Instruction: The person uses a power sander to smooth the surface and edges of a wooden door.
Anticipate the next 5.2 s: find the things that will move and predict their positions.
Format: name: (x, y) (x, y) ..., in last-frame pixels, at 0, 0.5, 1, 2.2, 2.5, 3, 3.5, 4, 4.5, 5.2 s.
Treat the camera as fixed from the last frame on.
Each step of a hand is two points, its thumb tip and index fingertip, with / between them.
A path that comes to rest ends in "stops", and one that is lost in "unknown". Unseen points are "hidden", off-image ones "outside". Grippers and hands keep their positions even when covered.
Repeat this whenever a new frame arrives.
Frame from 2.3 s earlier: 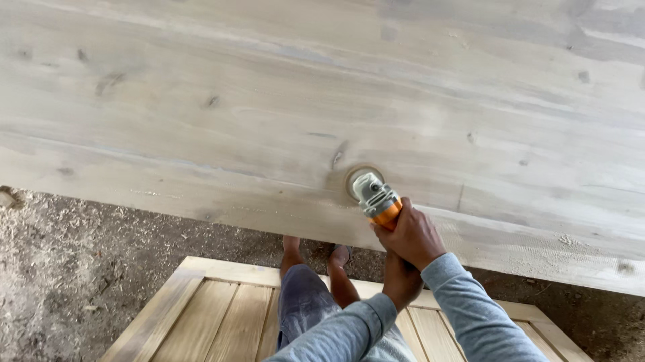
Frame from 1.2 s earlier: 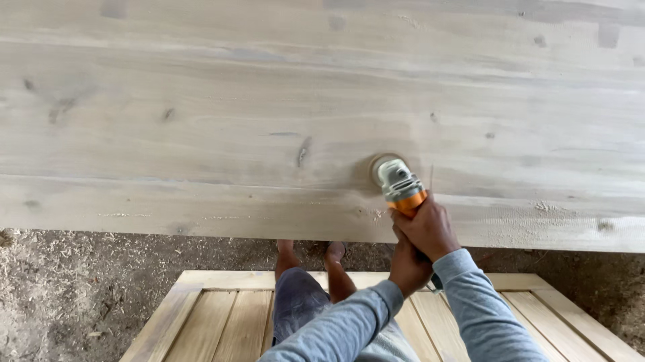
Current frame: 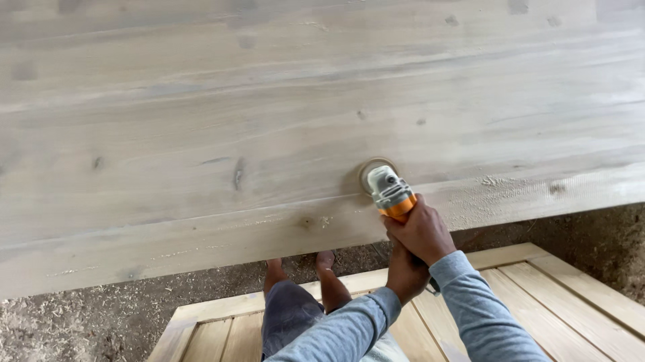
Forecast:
orange and silver power sander: (394, 198) (405, 194) (350, 207) (521, 191) (460, 198) (374, 210) (286, 224) (319, 217) (361, 210) (303, 232)
left hand: (442, 249)/(417, 223) (446, 252)/(425, 228) (396, 265)/(385, 242) (544, 259)/(503, 221) (484, 258)/(452, 225) (396, 277)/(361, 233) (316, 282)/(290, 252) (364, 274)/(354, 253) (402, 273)/(381, 239) (339, 297)/(319, 261)
right hand: (385, 220)/(409, 206) (395, 214)/(418, 205) (345, 229)/(368, 216) (504, 203)/(523, 205) (445, 210)/(459, 209) (356, 225)/(374, 224) (268, 243)/(290, 233) (311, 239)/(332, 228) (351, 229)/(377, 220) (290, 254)/(318, 243)

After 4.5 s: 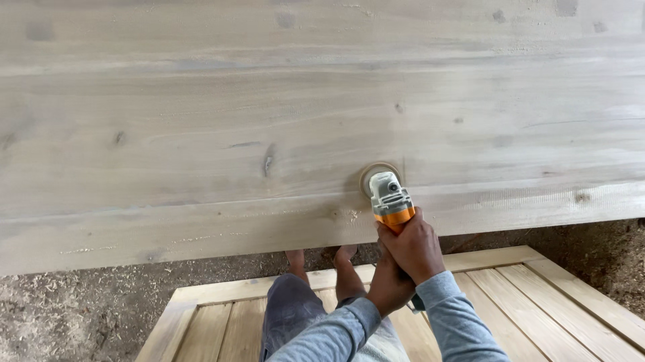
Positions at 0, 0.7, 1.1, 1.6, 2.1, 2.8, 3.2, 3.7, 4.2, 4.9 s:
orange and silver power sander: (392, 205) (333, 224) (274, 235) (376, 225) (422, 221) (374, 209) (316, 211) (367, 210) (439, 212) (345, 212)
left hand: (433, 270)/(411, 235) (370, 291)/(349, 254) (325, 288)/(314, 267) (419, 292)/(407, 268) (462, 297)/(443, 262) (397, 278)/(365, 239) (351, 275)/(330, 244) (419, 272)/(405, 249) (487, 285)/(471, 255) (368, 283)/(331, 238)
right hand: (382, 224)/(407, 216) (320, 245)/(348, 236) (269, 261)/(293, 246) (364, 246)/(392, 239) (408, 239)/(434, 236) (359, 225)/(379, 221) (305, 235)/(326, 227) (364, 235)/(386, 223) (426, 231)/(450, 229) (329, 228)/(350, 223)

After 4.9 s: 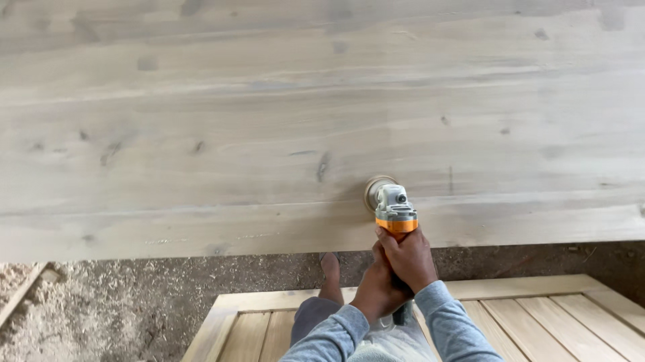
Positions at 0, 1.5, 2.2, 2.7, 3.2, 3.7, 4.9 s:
orange and silver power sander: (396, 215) (390, 219) (212, 228) (168, 236) (226, 233) (298, 231) (421, 219)
left hand: (420, 283)/(382, 239) (405, 293)/(378, 245) (218, 290)/(205, 256) (207, 290)/(203, 266) (257, 295)/(255, 267) (322, 302)/(317, 267) (412, 292)/(398, 243)
right hand: (381, 230)/(399, 227) (371, 236)/(402, 236) (194, 243)/(224, 239) (149, 256)/(179, 247) (212, 253)/(242, 246) (282, 248)/(312, 247) (399, 224)/(417, 234)

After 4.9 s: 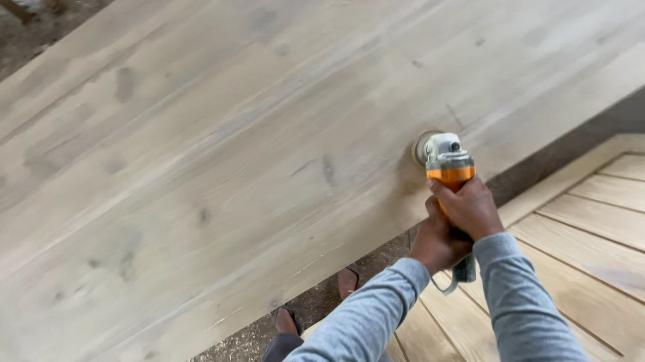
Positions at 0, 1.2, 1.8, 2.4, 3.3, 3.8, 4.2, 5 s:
orange and silver power sander: (450, 165) (93, 341) (205, 274) (330, 206) (101, 335) outside outside outside
left hand: (482, 240)/(439, 200) outside/(143, 351) (247, 328)/(242, 302) (352, 278)/(330, 243) outside/(115, 357) outside outside outside
right hand: (431, 181)/(452, 181) outside/(99, 348) (195, 299)/(223, 281) (312, 225)/(345, 218) (77, 361)/(116, 342) outside outside outside

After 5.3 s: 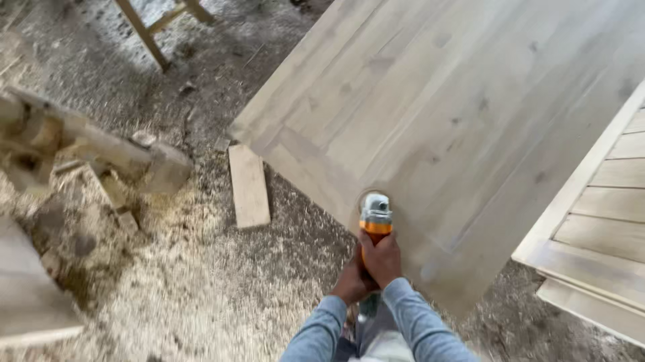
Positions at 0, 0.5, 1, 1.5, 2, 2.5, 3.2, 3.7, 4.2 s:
orange and silver power sander: (376, 218) (308, 154) (313, 161) (353, 195) (339, 178) (298, 141) (314, 160) (327, 172) (272, 126)
left hand: (391, 292)/(373, 253) (315, 211)/(308, 179) (305, 210)/(306, 180) (334, 247)/(334, 214) (312, 224)/(318, 192) (280, 186)/(281, 157) (303, 206)/(304, 180) (302, 217)/(306, 187) (262, 176)/(259, 149)
right hand: (363, 233)/(384, 233) (292, 163)/(317, 170) (294, 165)/(320, 179) (335, 198)/(355, 216) (320, 177)/(337, 194) (281, 143)/(298, 157) (295, 163)/(320, 178) (308, 172)/(328, 190) (254, 130)/(277, 142)

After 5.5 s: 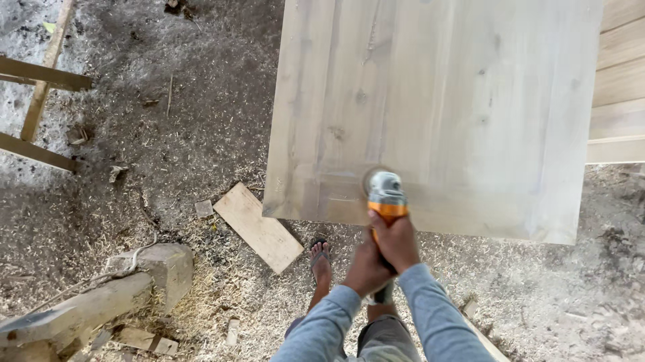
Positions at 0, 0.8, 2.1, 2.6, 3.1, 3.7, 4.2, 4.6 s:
orange and silver power sander: (387, 200) (342, 212) (323, 221) (360, 226) (411, 230) (332, 219) (341, 233) (338, 234)
left hand: (408, 266)/(379, 230) (387, 264)/(364, 238) (368, 272)/(348, 249) (403, 285)/(383, 257) (430, 296)/(403, 252) (359, 278)/(330, 245) (385, 291)/(367, 267) (383, 292)/(361, 265)
right hand: (372, 213)/(385, 213) (333, 231)/(359, 218) (315, 242)/(337, 230) (350, 246)/(375, 236) (394, 241)/(413, 240) (316, 235)/(335, 225) (335, 256)/(356, 242) (331, 255)/(355, 242)

